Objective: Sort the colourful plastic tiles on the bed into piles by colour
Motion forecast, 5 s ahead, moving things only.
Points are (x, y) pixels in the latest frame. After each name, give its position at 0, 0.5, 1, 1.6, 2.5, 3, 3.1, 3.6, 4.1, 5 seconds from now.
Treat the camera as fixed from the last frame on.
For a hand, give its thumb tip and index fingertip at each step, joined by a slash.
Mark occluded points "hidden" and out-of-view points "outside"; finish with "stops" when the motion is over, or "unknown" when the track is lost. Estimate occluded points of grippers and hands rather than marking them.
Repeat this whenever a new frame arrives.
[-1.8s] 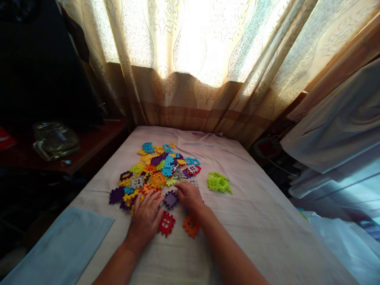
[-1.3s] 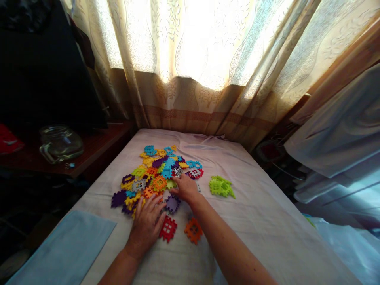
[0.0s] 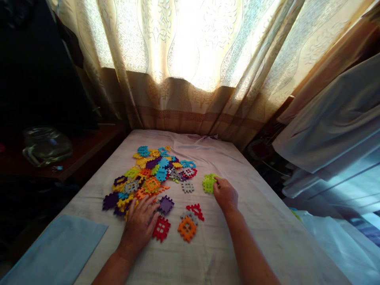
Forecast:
lime green plastic tile: hidden hidden hidden hidden (176, 193) (196, 176) (204, 172) (207, 179) hidden hidden
lime green plastic tile: hidden hidden hidden hidden (175, 180) (175, 180) (175, 180) (175, 180) (175, 180) (207, 176)
left hand: (155, 213)/(159, 206) (149, 209)/(152, 204) stops
right hand: (215, 183)/(212, 178) (151, 193)/(147, 184) (170, 198)/(173, 193) (179, 192)/(176, 190) (178, 194)/(179, 192) (199, 175)/(198, 177) (208, 172)/(207, 174) (209, 174)/(207, 173) (181, 189)/(181, 191) (209, 180)/(209, 180)

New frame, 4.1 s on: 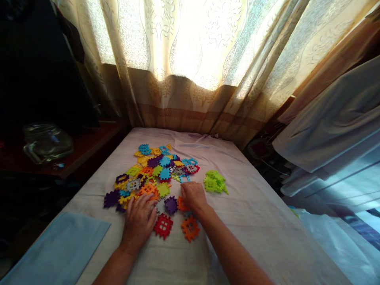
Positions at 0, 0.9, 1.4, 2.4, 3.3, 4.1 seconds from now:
lime green plastic tile: (177, 179) (209, 174) hidden hidden hidden hidden
solid lime green tile: (164, 189) (164, 189) (164, 189) (214, 179) hidden hidden
right hand: (183, 187)/(182, 189) (210, 179)/(210, 178) (189, 183)/(187, 183) (221, 179)/(217, 177) (208, 180)/(210, 178) (156, 177)/(160, 171)

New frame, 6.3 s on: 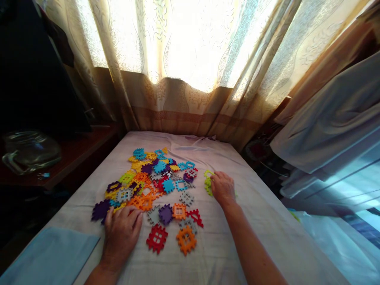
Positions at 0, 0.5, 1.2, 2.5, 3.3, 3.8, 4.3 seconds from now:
lime green plastic tile: (127, 178) (127, 178) (127, 178) (127, 178) (149, 166) (219, 173) hidden
left hand: (139, 215)/(140, 213) (139, 215)/(143, 209) (138, 215)/(142, 211) (120, 181)/(119, 179) (149, 167)/(148, 168) (216, 171)/(215, 172) (182, 170)/(179, 165)
right hand: (213, 181)/(210, 180) (184, 186)/(179, 184) (149, 182)/(146, 181) (244, 199)/(241, 195) (241, 195)/(237, 192) stops

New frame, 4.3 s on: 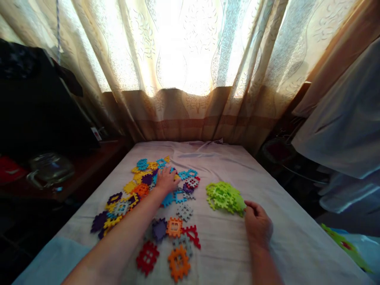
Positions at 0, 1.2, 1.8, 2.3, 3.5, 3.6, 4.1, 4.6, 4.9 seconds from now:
pile of lime green tiles: (226, 197) (226, 197) (226, 197) (226, 197) (220, 182) (222, 178) (230, 167) (231, 167) (232, 171)
left hand: (181, 180)/(179, 174) (155, 181)/(152, 178) (211, 189)/(211, 186) (197, 215)/(198, 203) (149, 224)/(151, 209) (149, 225)/(150, 209) (149, 226)/(152, 211) (151, 224)/(153, 211) (152, 223)/(154, 211)
right hand: (248, 209)/(246, 204) (247, 208)/(244, 204) (247, 205)/(244, 201) (245, 206)/(245, 202) (209, 185)/(216, 175) (212, 181)/(218, 172) (220, 167)/(226, 161) (221, 170)/(225, 159) (215, 186)/(215, 174)

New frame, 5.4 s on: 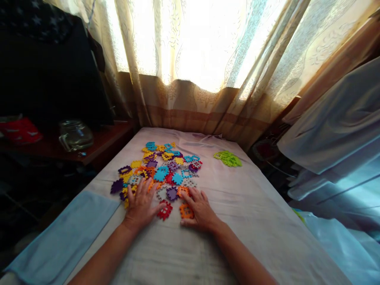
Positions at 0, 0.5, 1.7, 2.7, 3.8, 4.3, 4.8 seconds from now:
pile of mixed colour tiles: (159, 174) (161, 169) (166, 168) stops
yellow open frame tile: hidden hidden hidden hidden (152, 188) (151, 187) (203, 182)
solid purple tile: (117, 187) (117, 187) (149, 186) (149, 188) (143, 186) stops
left hand: (161, 201)/(157, 185) (165, 195)/(160, 177) (151, 200)/(152, 188) (143, 194)/(143, 187) (137, 192)/(143, 183) stops
right hand: (180, 226)/(181, 194) (184, 180)/(184, 175) (179, 194)/(176, 184) (187, 193)/(182, 192) (171, 181)/(168, 176) (153, 193)/(151, 192) (205, 186)/(202, 184)

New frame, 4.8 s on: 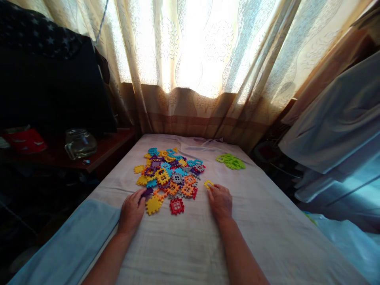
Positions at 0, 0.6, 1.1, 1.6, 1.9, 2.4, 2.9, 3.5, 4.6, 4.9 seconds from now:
solid yellow tile: (153, 205) (151, 206) (202, 182) (211, 184) (209, 184) (209, 184) (209, 184) hidden hidden hidden
yellow open frame tile: hidden hidden (157, 201) (157, 201) (157, 201) (157, 203) (213, 185) (211, 184) hidden hidden
yellow window tile: (162, 177) (162, 177) (162, 177) (162, 177) (162, 177) (162, 177) (162, 177) (161, 177) (210, 186) (216, 187)
solid purple tile: (147, 193) (147, 193) (147, 193) (147, 193) (147, 193) (147, 193) (155, 195) stops
left hand: (143, 198)/(147, 190) (143, 197)/(148, 191) (145, 196)/(147, 191) (147, 196)/(148, 192) (146, 196)/(148, 192) (146, 197)/(149, 192) (153, 201)/(155, 197) (152, 199)/(155, 196) (153, 198)/(154, 196) (151, 192)/(152, 189)
right hand: (210, 190)/(207, 188) (155, 213)/(151, 201) (198, 185)/(202, 182) (208, 183)/(210, 183) (166, 201)/(164, 201) (163, 206)/(162, 207) (214, 184)/(215, 186) (161, 184)/(167, 180) (207, 186)/(208, 178) (214, 188)/(213, 185)

